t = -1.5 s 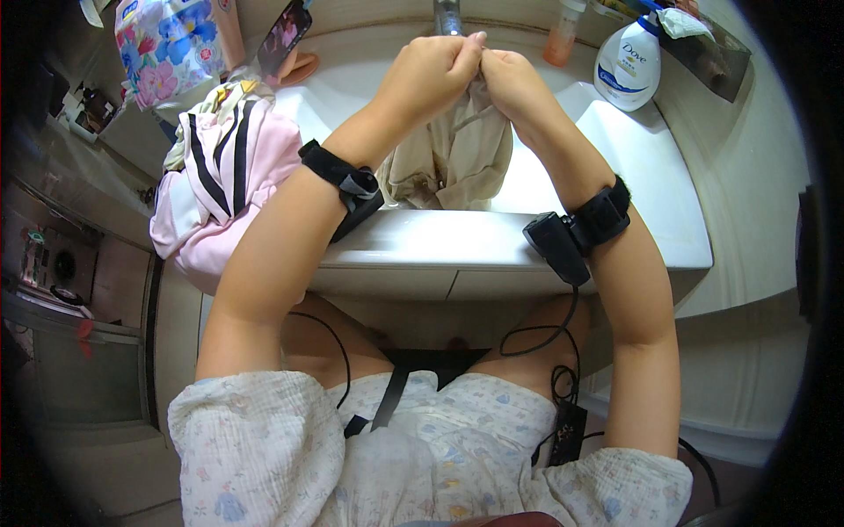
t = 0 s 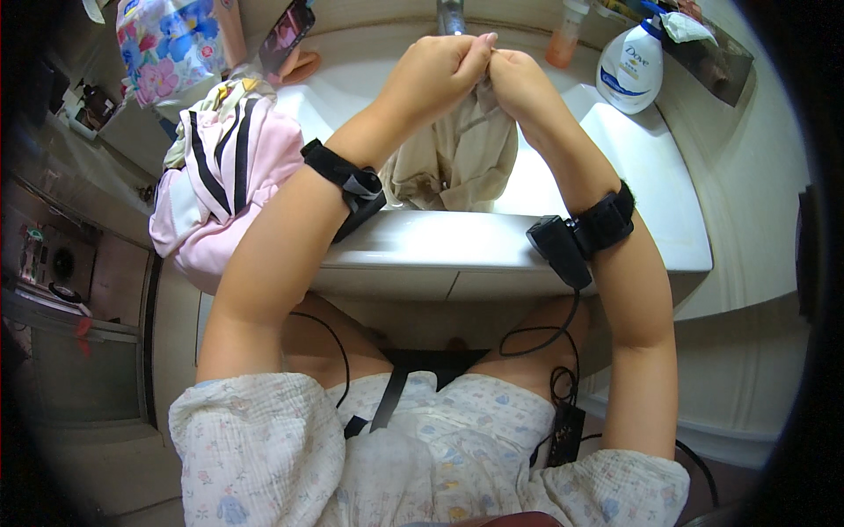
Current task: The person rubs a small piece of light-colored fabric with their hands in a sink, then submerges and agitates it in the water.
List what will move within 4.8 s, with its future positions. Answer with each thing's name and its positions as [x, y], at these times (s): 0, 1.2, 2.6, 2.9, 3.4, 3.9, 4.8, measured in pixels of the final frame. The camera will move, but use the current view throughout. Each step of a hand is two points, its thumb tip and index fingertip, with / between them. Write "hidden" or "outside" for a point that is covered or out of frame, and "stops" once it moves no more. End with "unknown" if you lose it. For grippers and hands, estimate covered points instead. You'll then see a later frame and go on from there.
left hand: [493, 44]/[479, 58] [461, 22]/[450, 48] [457, 21]/[449, 47] [493, 42]/[473, 63] [476, 29]/[456, 52] [462, 22]/[450, 50] [452, 17]/[441, 46]
right hand: [481, 49]/[464, 72] [462, 47]/[445, 69] [463, 49]/[445, 69] [486, 45]/[464, 65] [471, 43]/[454, 66] [469, 42]/[445, 64] [465, 43]/[443, 64]

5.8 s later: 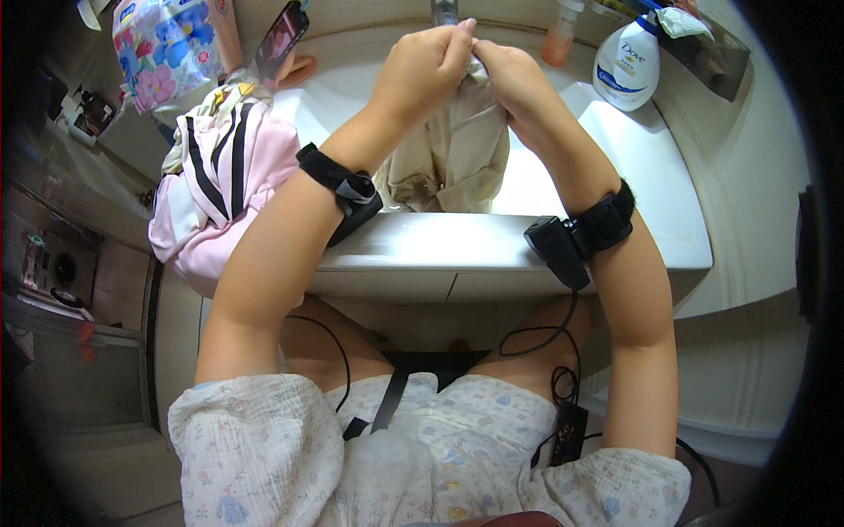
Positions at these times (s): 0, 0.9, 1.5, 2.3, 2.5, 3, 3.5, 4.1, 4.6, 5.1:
left hand: [471, 27]/[456, 54] [482, 37]/[465, 58] [481, 39]/[467, 56] [486, 41]/[468, 57] [474, 30]/[457, 51] [469, 28]/[454, 51] [461, 23]/[448, 48] [479, 34]/[460, 57] [466, 27]/[451, 50] [460, 21]/[446, 45]

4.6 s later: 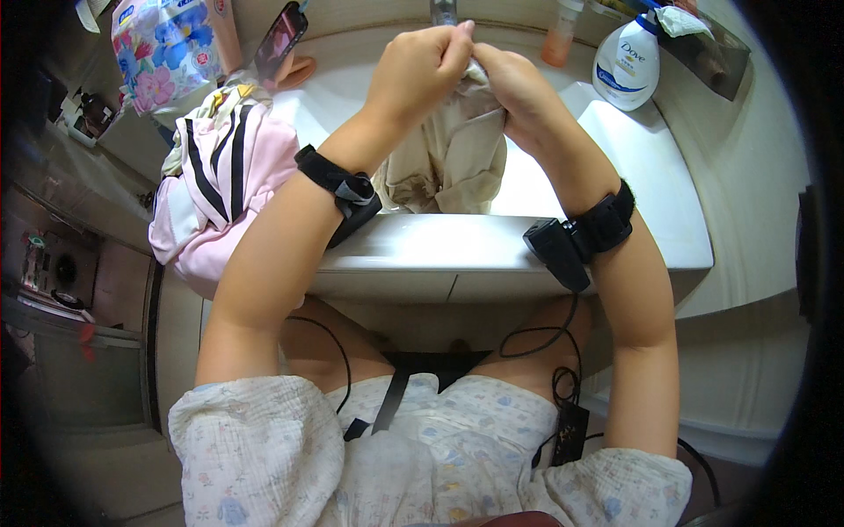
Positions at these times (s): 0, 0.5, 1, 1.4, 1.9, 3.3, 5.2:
beige fabric garment: [450, 149] [450, 147] [451, 148] [457, 133] [467, 139] [456, 149] [464, 126]
left hand: [466, 27]/[451, 51] [460, 21]/[446, 46] [471, 32]/[456, 51] [452, 34]/[440, 73] [481, 80]/[482, 82] [482, 25]/[458, 56] [458, 41]/[453, 69]
right hand: [469, 41]/[447, 61] [466, 43]/[442, 59] [473, 39]/[451, 58] [501, 21]/[481, 30] [509, 9]/[488, 17] [481, 42]/[456, 57] [497, 20]/[480, 36]

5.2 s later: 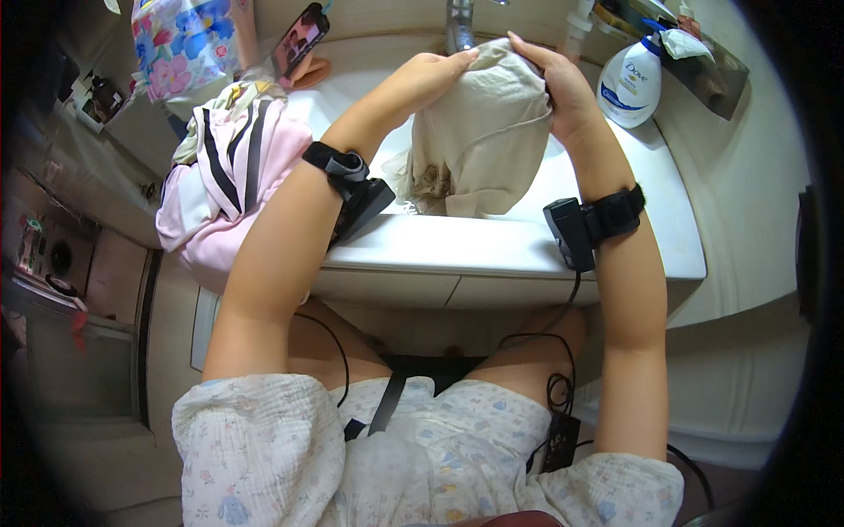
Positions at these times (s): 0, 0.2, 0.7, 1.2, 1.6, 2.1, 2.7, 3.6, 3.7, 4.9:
beige fabric garment: [477, 134] [478, 140] [460, 175] [460, 175] [468, 192] [466, 197] [472, 204] [467, 190] [467, 191] [471, 196]
left hand: [474, 54]/[466, 80] [476, 71]/[457, 95] [439, 88]/[410, 98] [456, 157]/[443, 127] [462, 188]/[466, 156] [441, 194]/[445, 180] [457, 196]/[462, 170] [471, 176]/[473, 172] [471, 178]/[472, 169] [462, 182]/[451, 179]
right hand: [513, 37]/[495, 50] [519, 65]/[516, 83] [514, 104]/[519, 106] [501, 139]/[504, 124] [486, 194]/[476, 159] [503, 194]/[494, 180] [505, 199]/[490, 176] [521, 155]/[497, 156] [522, 156]/[497, 155] [527, 169]/[499, 168]

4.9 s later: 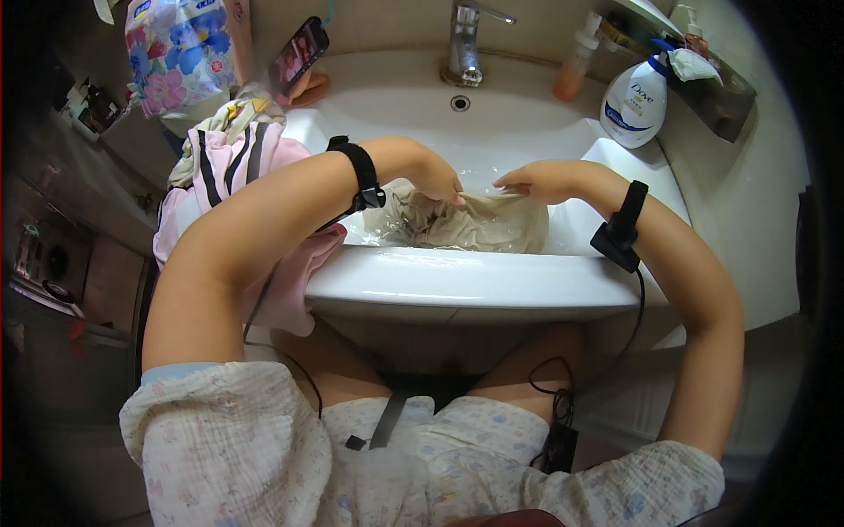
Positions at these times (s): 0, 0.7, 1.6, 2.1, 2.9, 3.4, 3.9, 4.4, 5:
beige fabric garment: [472, 221] [504, 147] [498, 164] [503, 164] [541, 152] [605, 128] [619, 114] [623, 114] [587, 153]
left hand: [463, 205]/[452, 200] [481, 95]/[461, 99] [506, 157]/[492, 140] [494, 122]/[502, 123] [525, 86]/[540, 92] [609, 25]/[612, 42] [617, 26]/[632, 39] [623, 28]/[638, 44] [583, 51]/[597, 71]
right hand: [528, 191]/[500, 189] [546, 77]/[546, 89] [525, 100]/[509, 97] [542, 135]/[526, 124] [564, 88]/[557, 82] [650, 42]/[644, 31] [645, 36]/[638, 30] [647, 43]/[642, 41] [604, 38]/[581, 62]

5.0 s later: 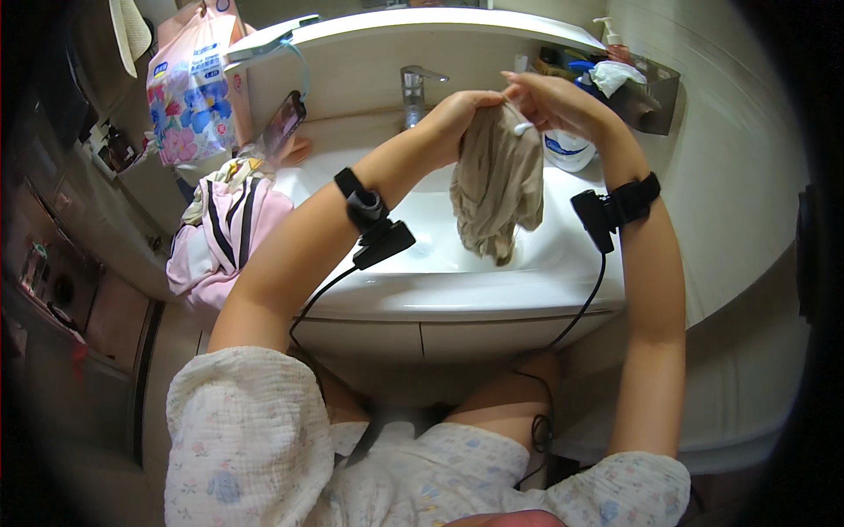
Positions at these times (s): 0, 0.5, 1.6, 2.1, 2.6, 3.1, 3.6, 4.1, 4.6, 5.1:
beige fabric garment: [497, 178] [426, 198] [422, 206] [419, 195] [425, 206] [422, 189] [414, 213] [413, 207] stops
left hand: [496, 94]/[513, 108] [412, 115]/[434, 137] [429, 111]/[432, 132] [400, 122]/[403, 139] [430, 119]/[430, 136] [376, 113]/[391, 133] [408, 111]/[413, 137] [396, 116]/[400, 139] [407, 114]/[410, 138] [415, 119]/[410, 142]
right hand: [513, 78]/[504, 104] [432, 128]/[432, 154] [434, 121]/[419, 138] [430, 115]/[415, 133] [435, 119]/[417, 131] [431, 116]/[414, 134] [420, 140]/[405, 153] [418, 140]/[401, 152] [431, 134]/[414, 146] [432, 136]/[410, 146]

